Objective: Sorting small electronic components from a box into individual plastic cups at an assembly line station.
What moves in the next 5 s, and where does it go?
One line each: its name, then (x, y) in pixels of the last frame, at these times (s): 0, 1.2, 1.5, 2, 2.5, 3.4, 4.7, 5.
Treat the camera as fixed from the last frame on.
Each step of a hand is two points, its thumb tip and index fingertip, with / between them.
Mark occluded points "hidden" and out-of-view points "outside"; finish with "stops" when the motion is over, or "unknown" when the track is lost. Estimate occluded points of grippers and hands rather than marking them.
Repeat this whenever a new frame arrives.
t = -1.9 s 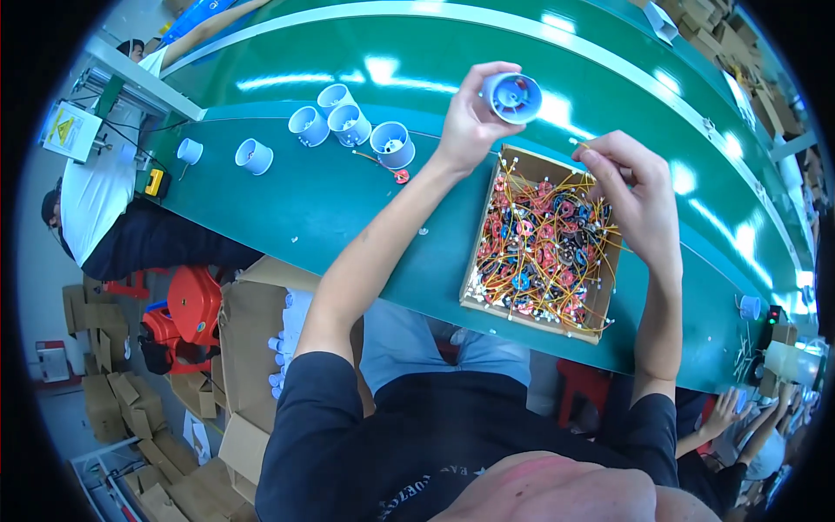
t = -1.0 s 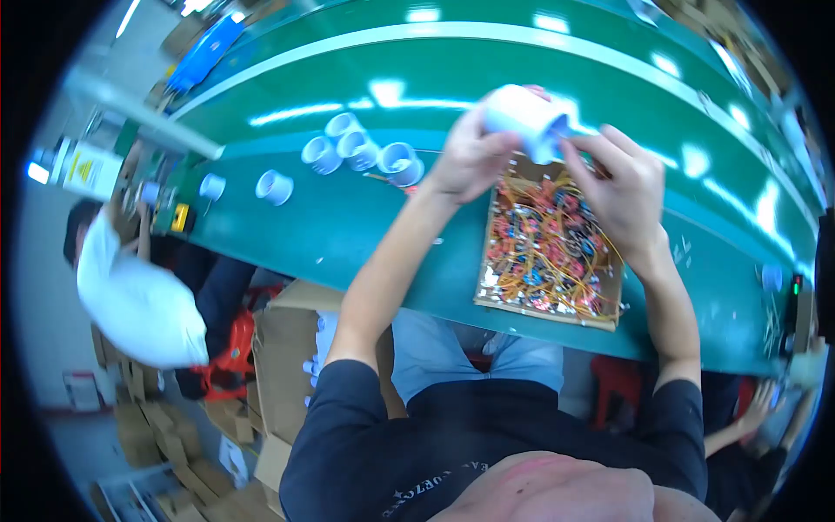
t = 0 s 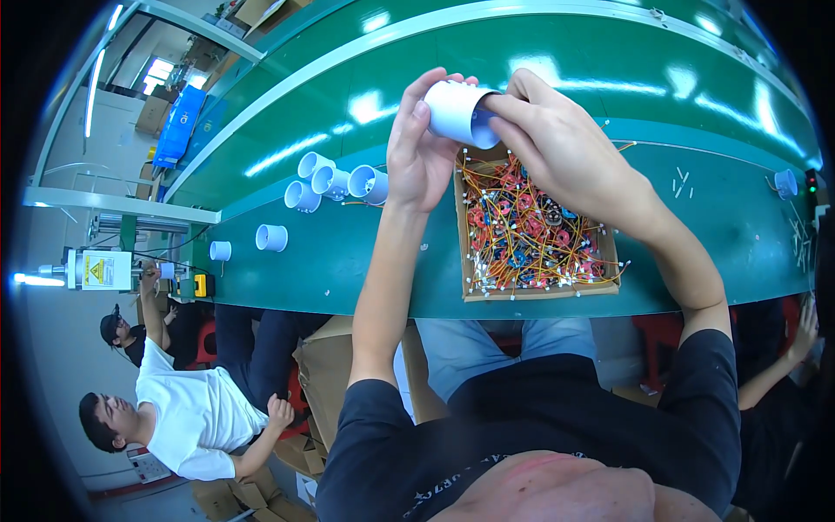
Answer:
white plastic cup: (463, 114) (460, 107) (429, 109) (426, 115) (415, 133) (475, 134) (475, 140) (478, 116)
ring coil with orange wire: hidden hidden hidden hidden (457, 125) (483, 138) (485, 138) (490, 114)
left hand: (417, 99)/(443, 69) (416, 105)/(423, 93) (395, 110)/(397, 96) (377, 105)/(393, 93) (385, 106)/(397, 91) (438, 105)/(475, 96) (432, 102)/(498, 92) (439, 102)/(481, 89)
right hand: (498, 122)/(489, 111) (479, 96)/(467, 99) (468, 108)/(457, 104) (473, 113)/(459, 104) (464, 136)/(462, 120) (494, 148)/(498, 132) (494, 164)/(478, 101) (501, 156)/(473, 83)

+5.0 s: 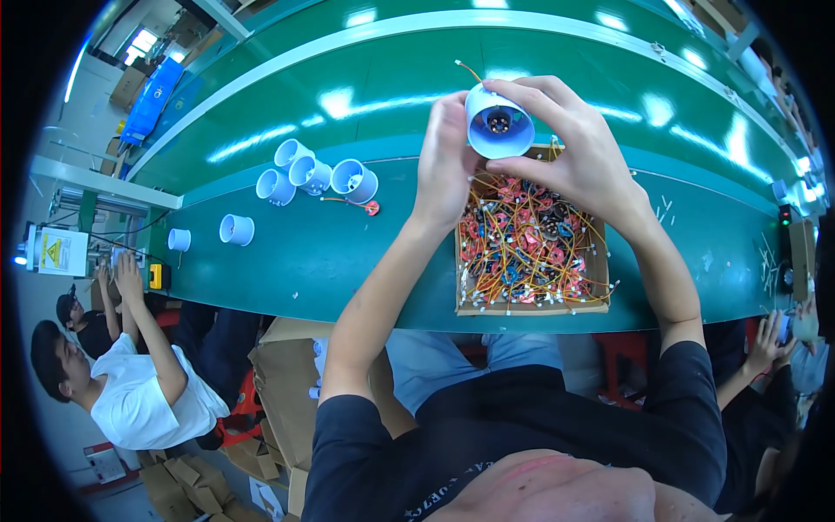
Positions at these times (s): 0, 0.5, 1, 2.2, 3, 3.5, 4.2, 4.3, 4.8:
white plastic cup: (498, 124) (490, 127) (502, 125) (298, 287) (227, 272) stops
white plastic cup: (354, 181) (354, 181) (354, 181) (354, 181) (354, 181) (354, 181) (428, 99) (454, 68) (491, 97)
ring coil with orange wire: (498, 123) hidden hidden (294, 282) hidden hidden hidden hidden hidden
red ring coil with orange wire: (372, 207) (372, 207) (372, 207) (372, 207) (380, 204) (425, 184) (576, 132) (583, 117) (532, 142)
blue ring coil with orange wire: hidden hidden hidden hidden (569, 81) (525, 284) hidden hidden hidden
left hand: (448, 102)/(489, 95) (473, 129)/(458, 103) (477, 128)/(455, 91) (280, 275)/(277, 269) (381, 195)/(351, 186) (456, 255)/(431, 222) (446, 125)/(409, 85) (477, 95)/(435, 48) (498, 131)/(490, 65)
right hand: (503, 168)/(490, 88) (477, 164)/(473, 101) (482, 177)/(477, 107) (526, 189)/(520, 168) (589, 115)/(569, 105) (499, 254)/(474, 223) (579, 135)/(558, 107) (581, 120)/(563, 96) (545, 150)/(529, 135)

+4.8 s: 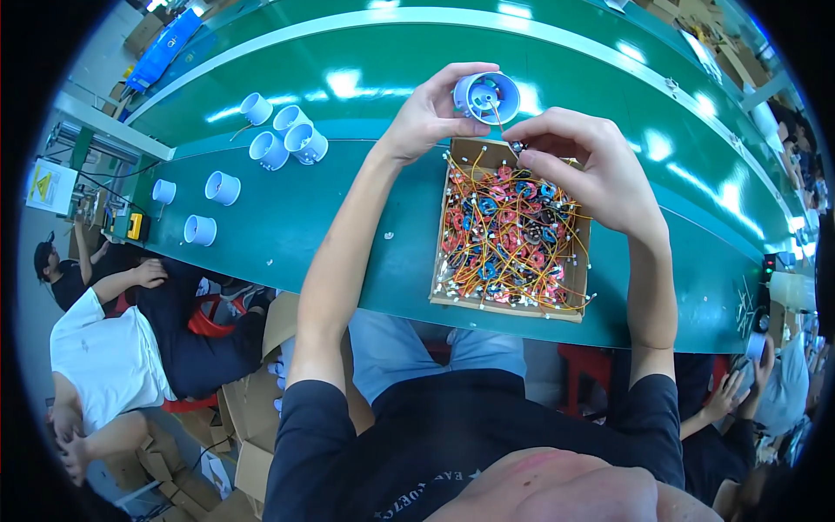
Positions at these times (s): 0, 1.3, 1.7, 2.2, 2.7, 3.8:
white plastic cup: (487, 98) (484, 94) (479, 87) (463, 85) (468, 86) (486, 103)
red ring coil with orange wire: (517, 146) (523, 143) (516, 152) (514, 142) (513, 142) (517, 111)
left hand: (487, 133)/(493, 67) (486, 133)/(491, 65) (475, 118)/(482, 66) (415, 56)/(484, 76) (423, 46)/(485, 91) (443, 59)/(514, 78)
right hand: (529, 157)/(516, 140) (534, 152)/(522, 135) (527, 161)/(514, 143) (524, 153)/(511, 135) (522, 154)/(511, 130) (513, 118)/(516, 101)

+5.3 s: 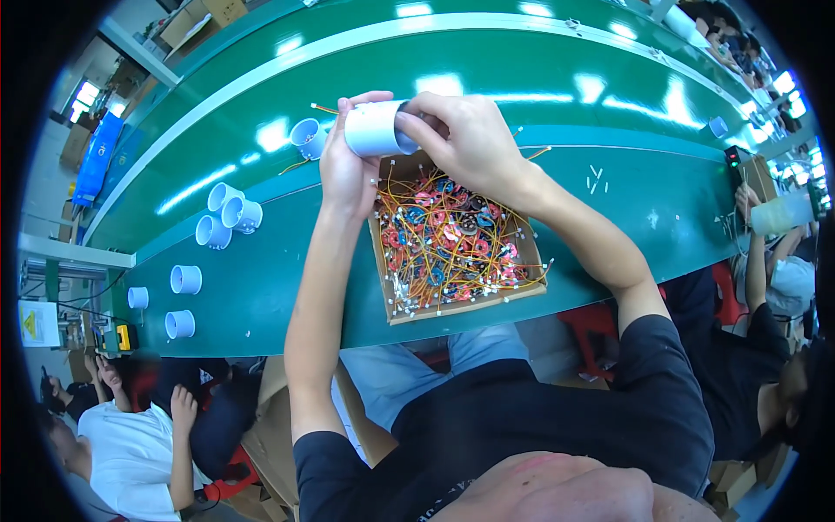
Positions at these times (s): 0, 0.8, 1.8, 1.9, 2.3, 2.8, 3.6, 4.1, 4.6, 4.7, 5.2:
white plastic cup: (380, 129) (405, 129) (396, 141) (396, 140) (397, 141) (401, 137) (412, 113) (414, 115) (418, 122) (434, 112) (424, 118)
red ring coil with orange wire: hidden (404, 127) (403, 143) (404, 144) (401, 142) (398, 139) (405, 126) (409, 118) (409, 126) (410, 126) (416, 124)
left hand: (336, 100)/(385, 93) (360, 96)/(412, 96) (356, 101)/(407, 105) (357, 100)/(409, 106) (356, 99)/(412, 115) (350, 102)/(411, 98) (415, 121)/(395, 86) (416, 122)/(396, 92) (415, 125)/(401, 96) (426, 119)/(408, 86) (404, 126)/(388, 74)
right hand: (406, 122)/(410, 112) (414, 145)/(413, 125) (413, 157)/(421, 143) (413, 160)/(421, 145) (418, 166)/(421, 151) (411, 165)/(386, 96) (422, 141)/(394, 94) (423, 139)/(400, 86) (421, 149)/(397, 101) (432, 142)/(410, 95) (436, 139)/(405, 97)

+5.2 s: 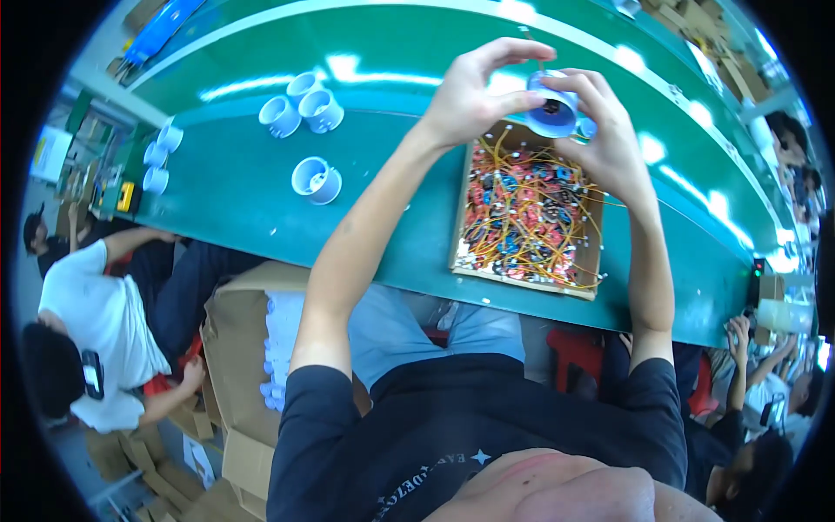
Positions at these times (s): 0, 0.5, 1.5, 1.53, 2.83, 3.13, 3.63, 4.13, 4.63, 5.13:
white plastic cup: (552, 106) (226, 156) (224, 163) stops
white plastic cup: (316, 180) (316, 180) (316, 180) (316, 180) (345, 184) (530, 88) (496, 46) (549, 106) (542, 74) (519, 75)
red ring coil with orange wire: (552, 107) (221, 157) hidden hidden hidden hidden hidden hidden hidden hidden
red ring coil with orange wire: hidden hidden hidden hidden hidden hidden (553, 148) (564, 93) (539, 91) (616, 111)
left hand: (545, 102)/(550, 54) (205, 153)/(204, 147) (276, 201)/(272, 197) (278, 200)/(274, 197) (341, 197)/(305, 166) (453, 119)/(432, 49) (486, 73)/(483, 26) (497, 124)/(546, 91) (471, 94)/(530, 60) (530, 110)/(526, 54)
right hand: (557, 128)/(553, 80) (528, 180)/(526, 150) (625, 118)/(622, 116) (627, 120)/(623, 117) (520, 187)/(523, 164) (527, 193)/(535, 177) (573, 134)/(576, 132) (575, 81)/(570, 71) (544, 91)/(537, 81) (601, 124)/(612, 106)

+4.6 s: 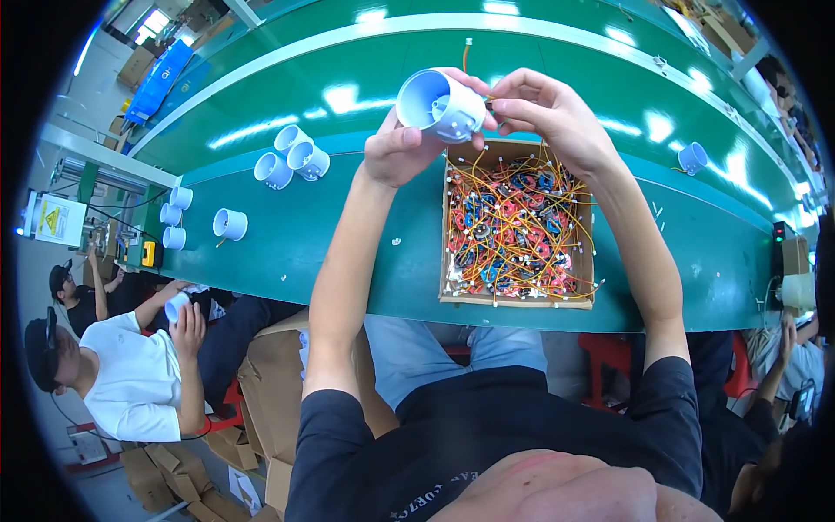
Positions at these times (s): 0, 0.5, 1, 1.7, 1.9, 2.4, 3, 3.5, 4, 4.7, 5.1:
white plastic cup: (440, 106) (463, 96) (384, 176) (369, 206) (374, 203) (366, 213) (364, 219) (370, 251) (367, 273) (386, 242) (405, 200)
red ring coil with orange wire: (493, 106) (572, 106) (572, 253) (568, 222) (592, 185) (538, 231) (570, 213) hidden hidden hidden hidden
left hand: (408, 134)/(472, 78) (486, 128)/(474, 70) (412, 178)/(386, 153) (384, 216)/(363, 185) (389, 217)/(367, 186) (384, 229)/(355, 199) (383, 233)/(352, 205) (391, 261)/(360, 226) (389, 279)/(352, 245) (410, 258)/(373, 218) (423, 225)/(393, 187)
right hand: (496, 105)/(491, 95) (559, 124)/(567, 102) (561, 257)/(573, 242) (569, 229)/(580, 214) (577, 192)/(588, 176) (532, 238)/(535, 225) (574, 211)/(578, 206) (570, 31)/(576, 30) (552, 11)/(561, 6) outside (545, 12)/outside

